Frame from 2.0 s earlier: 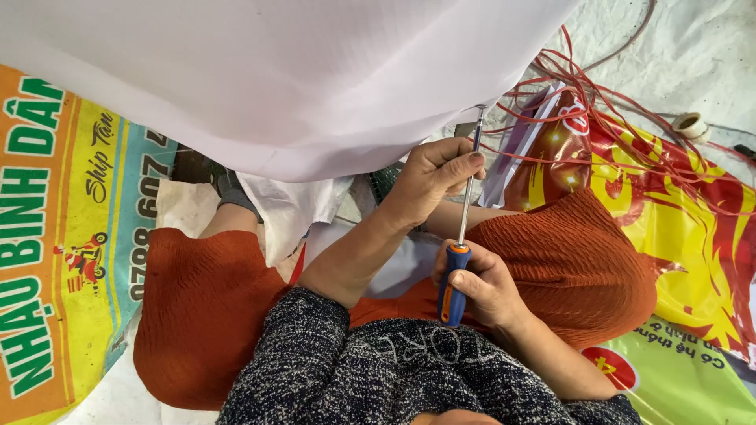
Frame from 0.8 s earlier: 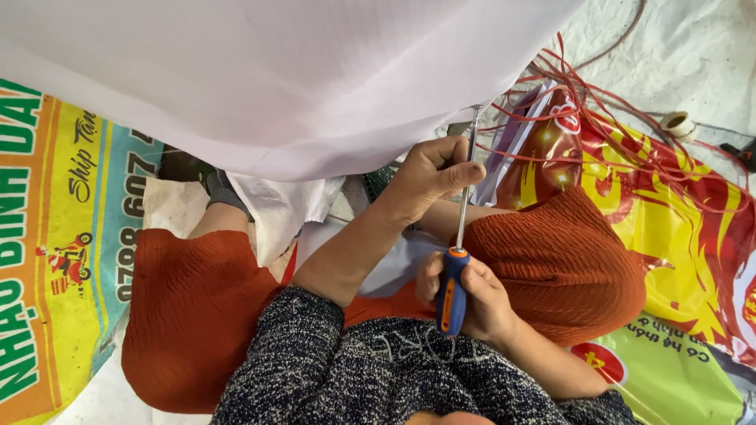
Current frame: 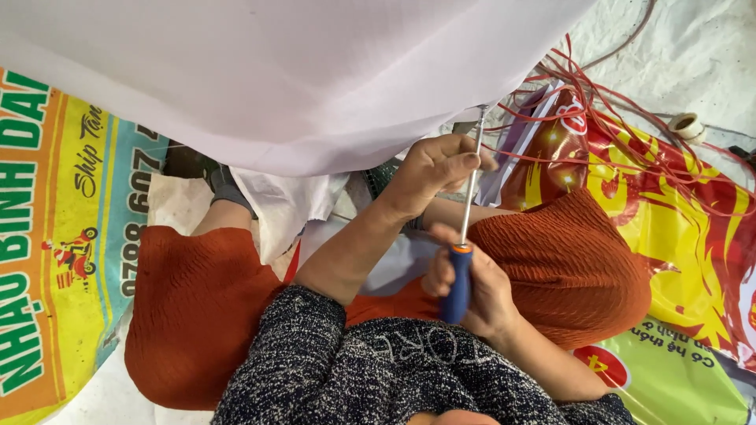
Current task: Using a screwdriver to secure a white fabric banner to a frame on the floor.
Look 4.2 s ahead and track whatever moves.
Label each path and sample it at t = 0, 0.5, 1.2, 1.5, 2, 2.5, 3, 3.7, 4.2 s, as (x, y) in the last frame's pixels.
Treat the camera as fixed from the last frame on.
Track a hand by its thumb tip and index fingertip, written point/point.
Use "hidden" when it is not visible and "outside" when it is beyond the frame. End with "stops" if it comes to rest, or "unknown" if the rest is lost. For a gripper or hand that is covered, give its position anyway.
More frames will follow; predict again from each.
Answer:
blue and orange screwdriver: (463, 237) (462, 233) (488, 234) (485, 229) (518, 215) (573, 197) (657, 120) (543, 229) (491, 229)
left hand: (476, 158)/(481, 171) (477, 164)/(469, 169) (479, 154)/(476, 162) (465, 142)/(476, 115) (466, 139)/(476, 107) (472, 143)/(473, 112) (466, 143)/(473, 117) (473, 149)/(487, 132) (466, 138)/(480, 125)
right hand: (475, 252)/(439, 230) (463, 262)/(452, 243) (470, 262)/(460, 241) (471, 258)/(463, 231) (505, 245)/(519, 207) (579, 221)/(612, 171) (698, 81)/(715, 78) (544, 271)/(524, 240) (479, 252)/(466, 248)

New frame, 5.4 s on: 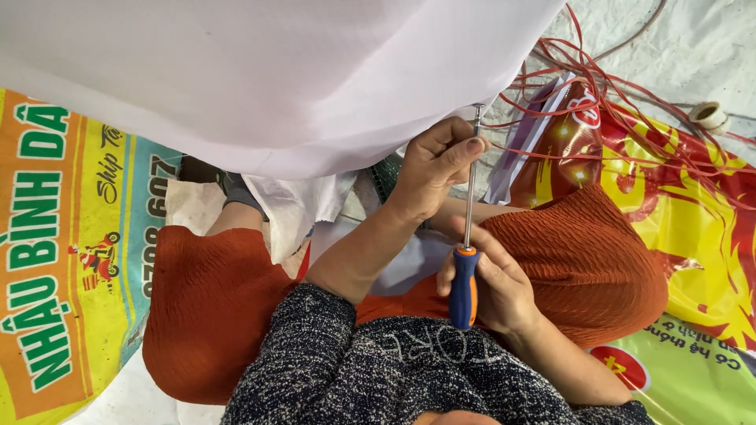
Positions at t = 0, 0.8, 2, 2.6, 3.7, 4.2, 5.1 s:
right hand: (484, 259)/(457, 220) (497, 257)/(455, 229) (495, 256)/(457, 226) (497, 250)/(461, 230) (479, 264)/(478, 242) (482, 264)/(479, 245) (487, 262)/(476, 243)

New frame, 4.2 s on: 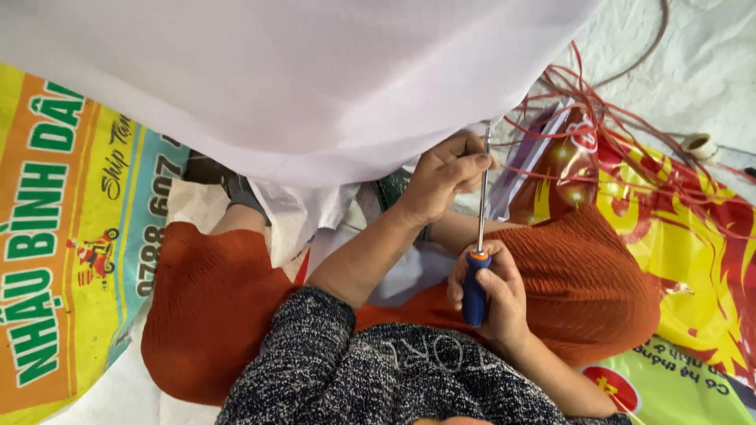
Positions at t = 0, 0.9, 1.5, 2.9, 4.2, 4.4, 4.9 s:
blue and orange screwdriver: (481, 242) (481, 241) (478, 238) (481, 244) (473, 232) (476, 234) (463, 213)
left hand: (484, 156)/(482, 162) (484, 155)/(485, 158) (481, 152)/(494, 154) (478, 152)/(492, 154) (480, 149)/(484, 152) (481, 149)/(490, 152) (481, 145)/(474, 143)
right hand: (483, 273)/(480, 254) (488, 272)/(477, 252) (492, 262)/(454, 239) (494, 263)/(454, 240) (488, 253)/(465, 221) (500, 244)/(467, 225) (463, 238)/(451, 218)

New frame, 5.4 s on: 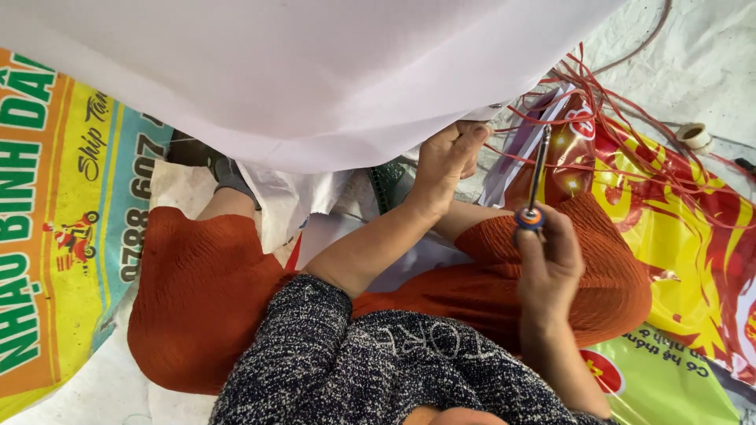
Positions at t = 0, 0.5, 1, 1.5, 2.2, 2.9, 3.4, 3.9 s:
blue and orange screwdriver: (533, 203) (621, 191) (657, 177) (612, 196) (560, 219) (501, 227) (475, 233) (476, 236)
left hand: (481, 130)/(486, 137) (449, 150)/(445, 149) (463, 186)/(441, 145) (462, 183)/(457, 159) (460, 144)/(468, 144) (502, 179)/(521, 172) (499, 182)/(483, 186) (493, 174)/(489, 188)
right hand: (518, 228)/(527, 207) (643, 207)/(661, 189) (692, 194)/(705, 162) unknown

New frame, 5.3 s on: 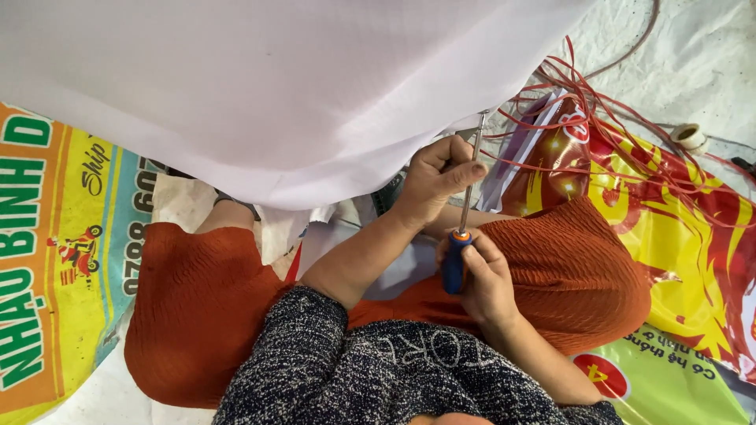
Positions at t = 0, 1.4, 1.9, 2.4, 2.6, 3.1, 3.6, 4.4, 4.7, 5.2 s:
blue and orange screwdriver: (463, 226) (460, 220) (491, 202) (585, 134) (576, 126) outside (644, 116) (493, 229) stops
left hand: (482, 169)/(472, 173) (466, 154)/(461, 163) (437, 131)/(434, 146) (442, 128)/(450, 141) (484, 169)/(470, 176) (505, 125)/(504, 129) (515, 125)/(508, 122) (499, 152)/(503, 172) (492, 145)/(498, 158) (495, 146)/(502, 158)
right hand: (468, 250)/(459, 237) (456, 242)/(447, 217) (474, 227)/(487, 198) (614, 138)/(589, 110) (609, 119)/(581, 98) outside (586, 143)/(599, 108) (491, 266)/(481, 237) (494, 258)/(481, 236) (498, 257)/(482, 238)

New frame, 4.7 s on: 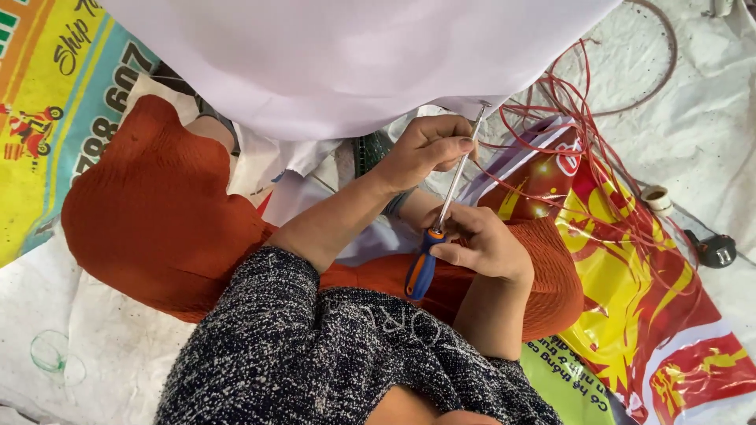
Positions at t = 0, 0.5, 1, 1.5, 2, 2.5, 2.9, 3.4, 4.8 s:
blue and orange screwdriver: (439, 223) (444, 221) (420, 218) (434, 212) (433, 221) (412, 196) (412, 215) (433, 222) (414, 232)
left hand: (467, 141)/(468, 156) (470, 142)/(472, 157) (468, 140)/(468, 154) (477, 152)/(453, 154) (468, 138)/(461, 149) (466, 135)/(452, 146) (470, 136)/(458, 147) (468, 134)/(458, 143) (463, 148)/(454, 157)
right hand: (434, 254)/(429, 229) (438, 254)/(429, 231) (421, 237)/(402, 199) (425, 201)/(428, 210) (463, 189)/(420, 200) (395, 238)/(418, 218) (391, 244)/(395, 228) (418, 248)/(407, 212) (402, 274)/(383, 248)

